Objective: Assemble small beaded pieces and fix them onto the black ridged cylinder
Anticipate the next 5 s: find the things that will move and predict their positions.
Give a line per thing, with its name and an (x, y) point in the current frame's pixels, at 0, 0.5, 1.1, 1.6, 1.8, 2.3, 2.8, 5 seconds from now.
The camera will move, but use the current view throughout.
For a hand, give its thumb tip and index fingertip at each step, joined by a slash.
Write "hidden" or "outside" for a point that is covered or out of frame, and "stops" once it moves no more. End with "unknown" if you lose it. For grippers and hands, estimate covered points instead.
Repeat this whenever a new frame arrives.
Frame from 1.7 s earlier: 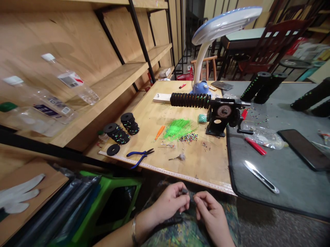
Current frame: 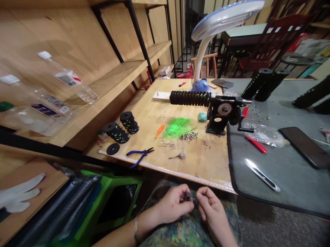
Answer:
grey tufted piece with pale stem: (188, 197) (185, 190) (186, 193) (185, 194) (187, 196) (184, 189) (172, 175) hidden
left hand: (193, 207)/(190, 201) (193, 191)/(189, 194) (196, 195)/(191, 198) (193, 200)/(191, 199) (193, 199)/(193, 201) (188, 189)/(190, 190) (178, 176)/(179, 179) (177, 151)/(178, 148)
right hand: (197, 192)/(197, 197) (198, 191)/(197, 198) (199, 192)/(198, 197) (198, 192)/(197, 198) (196, 192)/(195, 198) (190, 203)/(193, 209) (195, 202)/(199, 208) unknown

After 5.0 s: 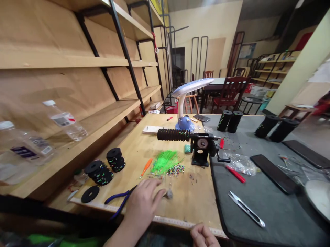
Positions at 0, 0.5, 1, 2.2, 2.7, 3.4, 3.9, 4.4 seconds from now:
left hand: (162, 189)/(163, 185) (205, 167)/(207, 168) (207, 170)/(211, 173) (176, 239)/(176, 236) stops

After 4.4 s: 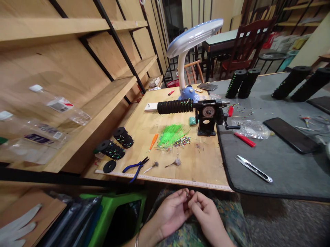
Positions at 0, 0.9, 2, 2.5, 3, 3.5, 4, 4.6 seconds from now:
small brass beaded pin: (188, 194) (188, 196) (180, 197) (183, 197) (184, 192) (187, 179) (182, 177) hidden
left hand: (187, 193)/(188, 192) (189, 194)/(188, 194) (176, 195)/(173, 198) (173, 196)/(170, 199) (183, 198)/(181, 209) (178, 193)/(173, 205) (175, 182)/(177, 194) (164, 194)/(160, 206)
right hand: (188, 201)/(194, 209) (189, 197)/(190, 204) (185, 200)/(184, 205) (185, 195)/(187, 202) (188, 191)/(185, 196) (182, 195)/(183, 199) (180, 188)/(183, 195) (185, 177)/(188, 179)

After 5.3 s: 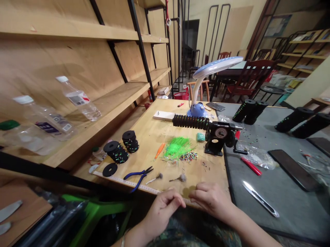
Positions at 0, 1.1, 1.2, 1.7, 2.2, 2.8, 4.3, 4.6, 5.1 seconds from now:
grey tufted piece with pale stem: (157, 177) (157, 177) (157, 177) (157, 177) (157, 177) (157, 177) (171, 204) (189, 223) (190, 223)
left hand: (182, 197)/(184, 210) (173, 198)/(175, 210) (174, 206)/(176, 219) (189, 238)/outside (180, 199)/(179, 213) (208, 230)/(207, 235) (175, 199)/(174, 197) (194, 218)/(189, 221) (194, 219)/(188, 224)

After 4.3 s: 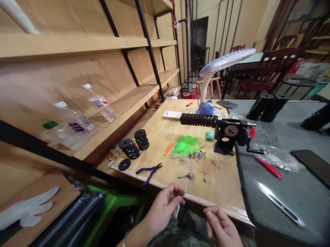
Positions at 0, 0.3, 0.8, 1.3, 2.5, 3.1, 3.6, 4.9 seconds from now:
grey tufted piece with pale stem: (180, 200) (198, 220) (199, 220) (200, 223) (195, 218) (198, 224) (194, 221) (186, 205)
left hand: (183, 195)/(183, 194) (203, 215)/(198, 219) (203, 217)/(197, 221) (206, 220)/(200, 221) (195, 218)/(197, 220) (194, 224)/(200, 227) (198, 225)/(199, 227) (190, 204)/(187, 209)
right hand: (206, 210)/(203, 216) (204, 213)/(203, 221) (202, 214)/(202, 222) (204, 214)/(204, 224) (200, 220)/(203, 236) (203, 218)/(201, 224) (207, 215)/(208, 225) (208, 222)/(209, 232)

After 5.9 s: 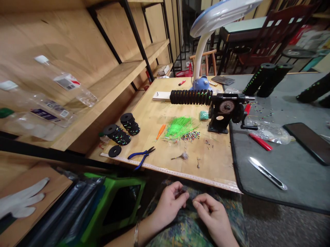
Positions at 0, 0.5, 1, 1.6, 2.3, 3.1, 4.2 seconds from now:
grey tufted piece with pale stem: (184, 191) (186, 193) (187, 195) (188, 196) (190, 200) (186, 195) (184, 192)
left hand: (191, 193)/(185, 196) (188, 194)/(186, 199) (188, 195)/(186, 199) (188, 197)/(188, 201) (190, 200)/(191, 206) (192, 198)/(189, 197) (190, 195)/(190, 197)
right hand: (192, 201)/(193, 208) (192, 203)/(192, 209) (192, 201)/(193, 207) (192, 197)/(193, 200) (195, 194)/(195, 198) (200, 191)/(199, 197) (198, 190)/(197, 197)

